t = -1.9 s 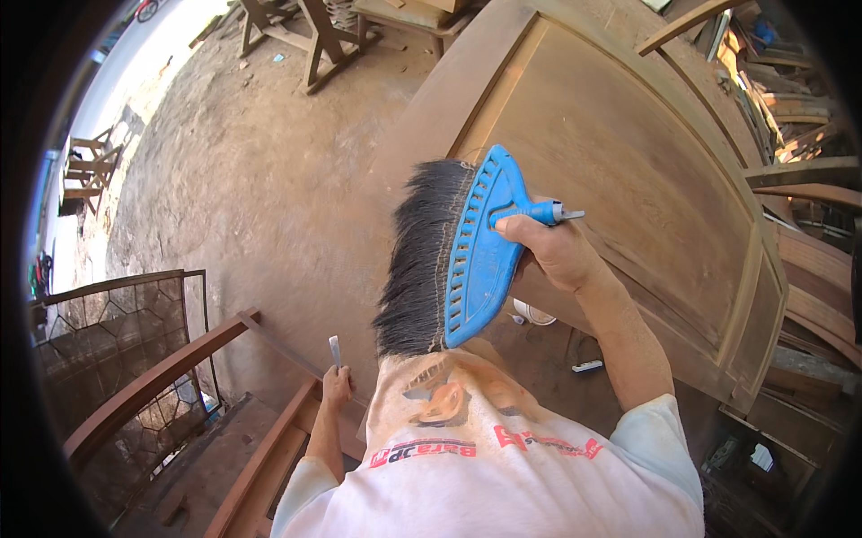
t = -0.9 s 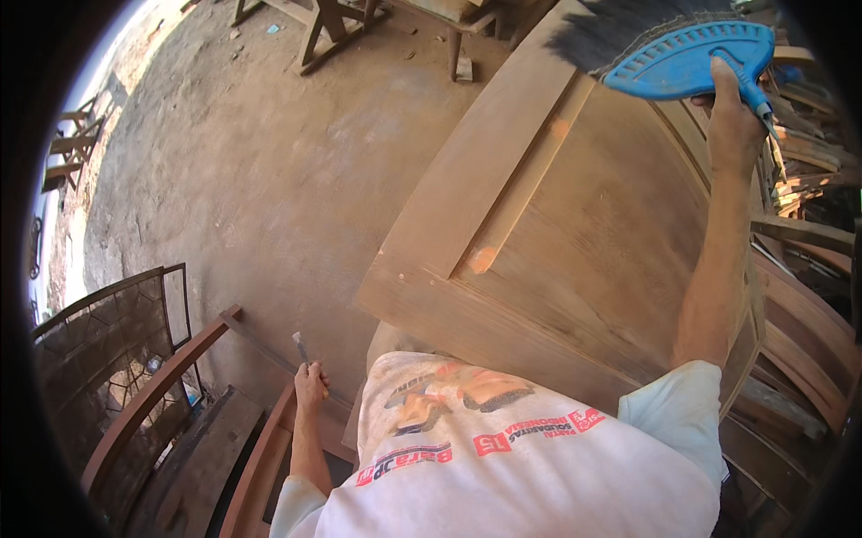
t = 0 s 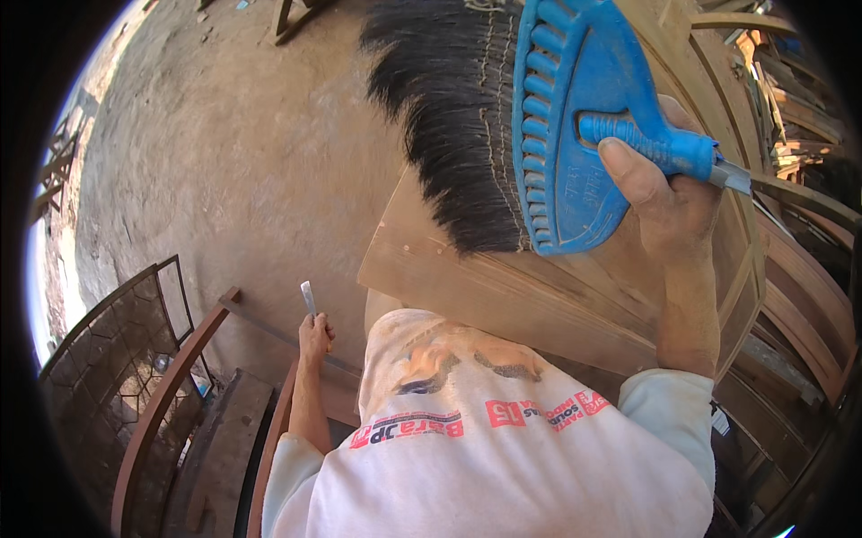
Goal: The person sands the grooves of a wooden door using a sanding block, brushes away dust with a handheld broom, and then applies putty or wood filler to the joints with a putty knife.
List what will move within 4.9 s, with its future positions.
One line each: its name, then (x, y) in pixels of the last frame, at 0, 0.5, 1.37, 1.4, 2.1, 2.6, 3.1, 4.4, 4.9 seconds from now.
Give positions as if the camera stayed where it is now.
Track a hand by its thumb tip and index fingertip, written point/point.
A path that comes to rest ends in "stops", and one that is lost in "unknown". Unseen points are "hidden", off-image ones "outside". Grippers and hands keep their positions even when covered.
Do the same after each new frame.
blue handheld broom with black bristles: (539, 121) (475, 219) (587, 242) (528, 253) (701, 415) (686, 357) (690, 372) (676, 430) (784, 290)
metal putty knife: (308, 300) (329, 339) (290, 329) (290, 330) (343, 300) hidden hidden (641, 332) (627, 347)
left hand: (322, 315)/(326, 320) (343, 351)/(346, 355) (303, 338)/(303, 340) (305, 338)/(304, 340) (353, 316)/(351, 318) (456, 306)/(449, 305) (438, 339)/(430, 338) (631, 341)/(636, 337) (620, 353)/(629, 347)
right hand: (616, 146)/(615, 117) (550, 269)/(557, 244) (560, 302)/(585, 279) (529, 319)/(554, 284) (702, 417)/(701, 415) (683, 383)/(691, 375) (692, 399)/(694, 392) (681, 436)/(679, 430) (784, 297)/(781, 294)

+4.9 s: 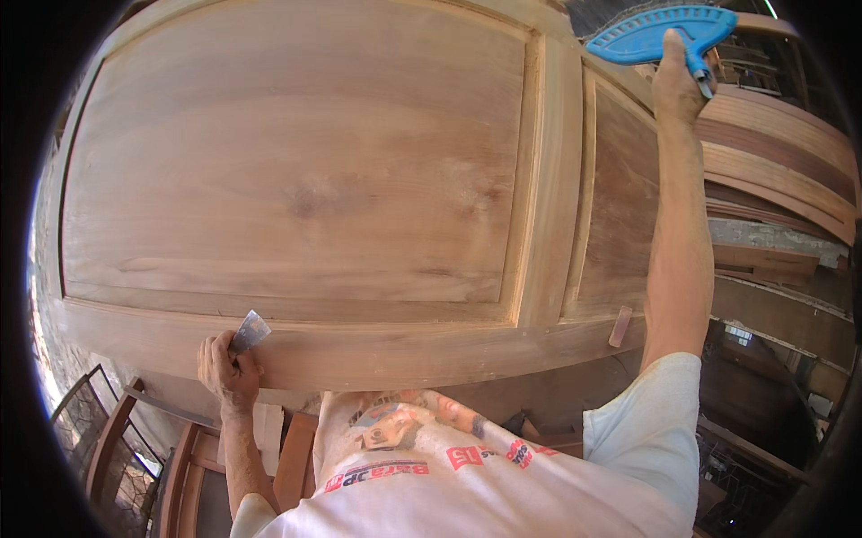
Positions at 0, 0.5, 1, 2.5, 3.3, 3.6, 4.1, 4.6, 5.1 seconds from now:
blue handheld broom with black bristles: (653, 31) (587, 51) (589, 128) (654, 193) (575, 283) (653, 299) (696, 312) (685, 379) (673, 368)
metal putty knife: (246, 336) (245, 335) (233, 321) (230, 300) (227, 291) (229, 289) (222, 286) (467, 308) (626, 312)
small reddish sanding block: (621, 327) (621, 327) (621, 327) (621, 327) (621, 327) (621, 327) (621, 327) (621, 327) (591, 359)
left hand: (234, 349)/(233, 337) (234, 350)/(232, 328) (228, 336)/(227, 324) (229, 316)/(226, 313) (226, 317)/(225, 311) (226, 313)/(225, 310) (221, 309)/(219, 305) (461, 326)/(465, 320) (613, 320)/(613, 291)
right hand: (664, 41)/(660, 50) (607, 24)/(619, 39) (673, 98)/(663, 80) (689, 217)/(687, 216) (608, 328)/(608, 324) (657, 339)/(652, 323) (673, 364)/(682, 355) (680, 416)/(680, 407) (690, 400)/(690, 387)

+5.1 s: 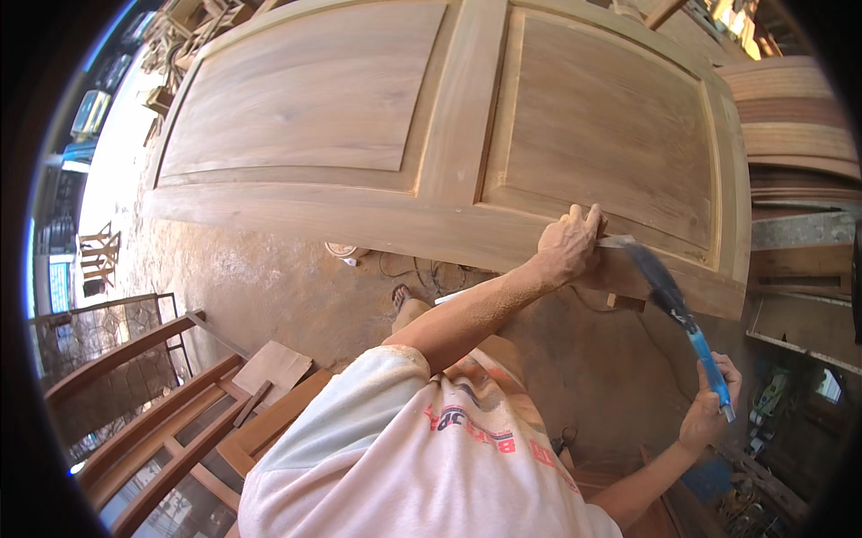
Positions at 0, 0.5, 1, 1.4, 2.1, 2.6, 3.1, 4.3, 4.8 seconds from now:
blue handheld broom with black bristles: (687, 323) (527, 334) (300, 275) (721, 375) (701, 289) (633, 283) (568, 83) outside (435, 214)
metal putty knife: (613, 242) (413, 229) (228, 248) (284, 306) (362, 330) (423, 345) (414, 412) (462, 409) (450, 383)
small reddish sanding block: (503, 246) (409, 267) (238, 253) (287, 316) (369, 341) (431, 357) hidden hidden hidden
left hand: (594, 251)/(588, 211) (423, 259)/(445, 260) (257, 261)/(264, 248) (308, 316)/(307, 315) (378, 348)/(374, 354) (433, 368)/(429, 371) (431, 419)/(432, 425) (481, 414)/(482, 421) (468, 393)/(465, 397)
right hand: (718, 384)/(721, 365) (637, 327)/(604, 278) (332, 265)/(337, 257) (732, 363)/(733, 363) (731, 292)/(735, 288) (676, 278)/(669, 274) (601, 57)/(599, 75) outside (404, 178)/(405, 167)

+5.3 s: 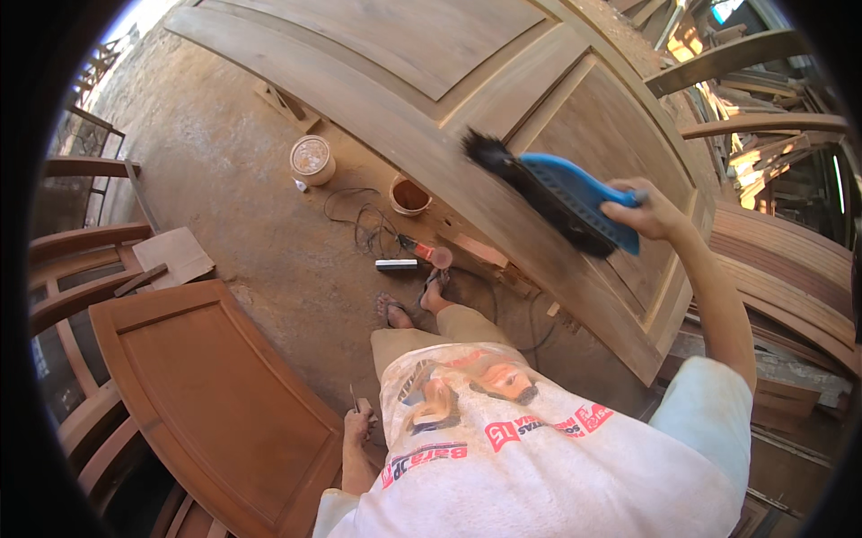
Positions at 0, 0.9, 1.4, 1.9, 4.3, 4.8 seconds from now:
blue handheld broom with black bristles: (563, 199) (732, 350) (683, 371) (707, 352) (720, 327) (704, 400)
metal putty knife: (354, 398) (382, 366) (399, 341) (402, 321) hidden hidden
left hand: (369, 407)/(370, 415) (393, 380)/(387, 383) (409, 358)/(404, 361) (411, 335)/(402, 340) (413, 299)/(402, 310) (414, 315)/(402, 324)
right hand: (608, 215)/(603, 204) (734, 358)/(736, 354) (699, 346)/(695, 346) (724, 321)/(719, 327) (732, 312)/(731, 326) (710, 378)/(711, 386)

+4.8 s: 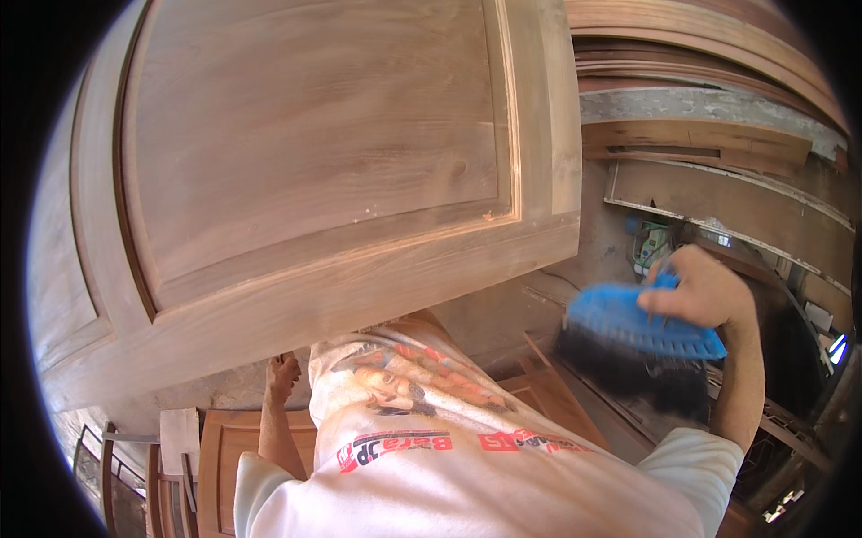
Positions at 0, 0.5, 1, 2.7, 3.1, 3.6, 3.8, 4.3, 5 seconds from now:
blue handheld broom with black bristles: (640, 339) (281, 517) (586, 272) (117, 498) (104, 453) (53, 321) hidden hidden hidden
metal putty knife: hidden (276, 391) (295, 446) hidden (101, 417) (94, 423) (113, 442) (126, 432) (126, 424)
small reddish sanding block: hidden hidden hidden hidden (102, 414) (97, 419) (118, 444) (132, 433) (129, 423)
left hand: (294, 356)/(296, 366) (292, 394)/(292, 398) (310, 448)/(316, 454) (169, 444)/(173, 448) (104, 414)/(107, 417) (99, 418)/(101, 420) (119, 437)/(122, 440) (136, 435)/(137, 437) (132, 427)/(134, 428)
right hand: (641, 303)/(654, 290) (344, 493)/(334, 465) (601, 255)/(617, 241) unknown

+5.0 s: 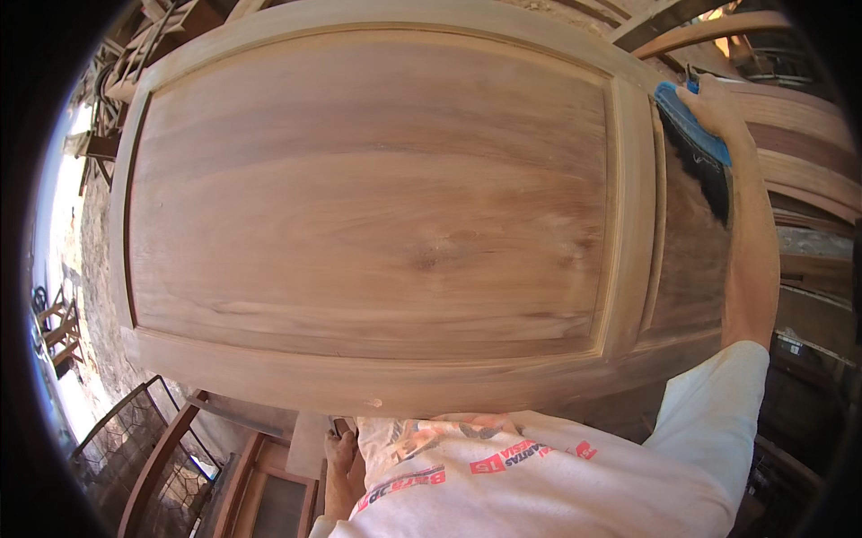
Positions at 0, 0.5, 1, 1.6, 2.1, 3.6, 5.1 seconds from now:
blue handheld broom with black bristles: (692, 141) (660, 66) outside (176, 72) outside outside outside
metal putty knife: (333, 426) (305, 434) (309, 420) (278, 415) (297, 423) (276, 418) (244, 408)
small reddish sanding block: (341, 426) (313, 433) (316, 423) hidden hidden hidden hidden
left hand: (349, 432)/(343, 432) (321, 435)/(316, 437) (325, 432)/(324, 434) (293, 422)/(294, 423) (310, 430)/(310, 432) (288, 426)/(287, 428) (253, 412)/(253, 414)
right hand: (675, 82)/(692, 80) (679, 34)/(691, 38) outside (148, 55)/(163, 37) outside outside outside

